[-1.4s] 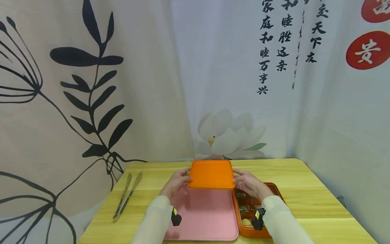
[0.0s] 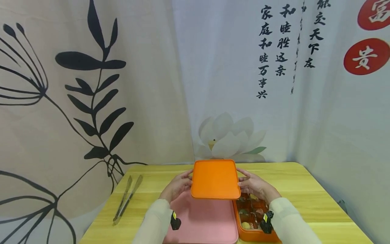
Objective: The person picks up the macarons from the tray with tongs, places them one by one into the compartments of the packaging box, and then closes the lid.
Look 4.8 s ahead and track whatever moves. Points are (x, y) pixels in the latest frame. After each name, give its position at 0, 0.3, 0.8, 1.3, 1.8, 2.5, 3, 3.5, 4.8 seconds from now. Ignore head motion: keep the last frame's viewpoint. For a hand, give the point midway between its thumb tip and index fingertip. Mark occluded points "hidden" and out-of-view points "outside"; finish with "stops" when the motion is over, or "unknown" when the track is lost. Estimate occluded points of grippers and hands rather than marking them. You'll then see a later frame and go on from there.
orange square lid: (215, 179) (215, 177) (215, 174) (216, 170) (214, 164) (218, 167) (218, 168) (218, 169) (250, 183)
left hand: (190, 175) (191, 174) (190, 173) (191, 168) (191, 163) (196, 164) (194, 164) (194, 166) (226, 186)
right hand: (233, 175) (234, 173) (234, 171) (233, 166) (232, 160) (234, 162) (234, 164) (233, 166) (270, 190)

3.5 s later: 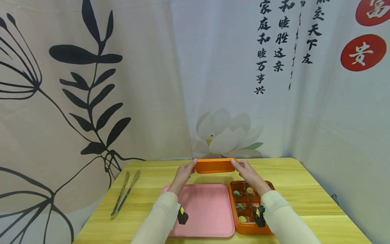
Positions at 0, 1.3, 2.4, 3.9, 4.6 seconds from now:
orange square lid: (215, 165) (247, 179) (259, 197) stops
left hand: (192, 162) (223, 182) (235, 207) (234, 196) (234, 192)
right hand: (230, 162) (267, 184) (280, 208) (280, 202) (273, 191)

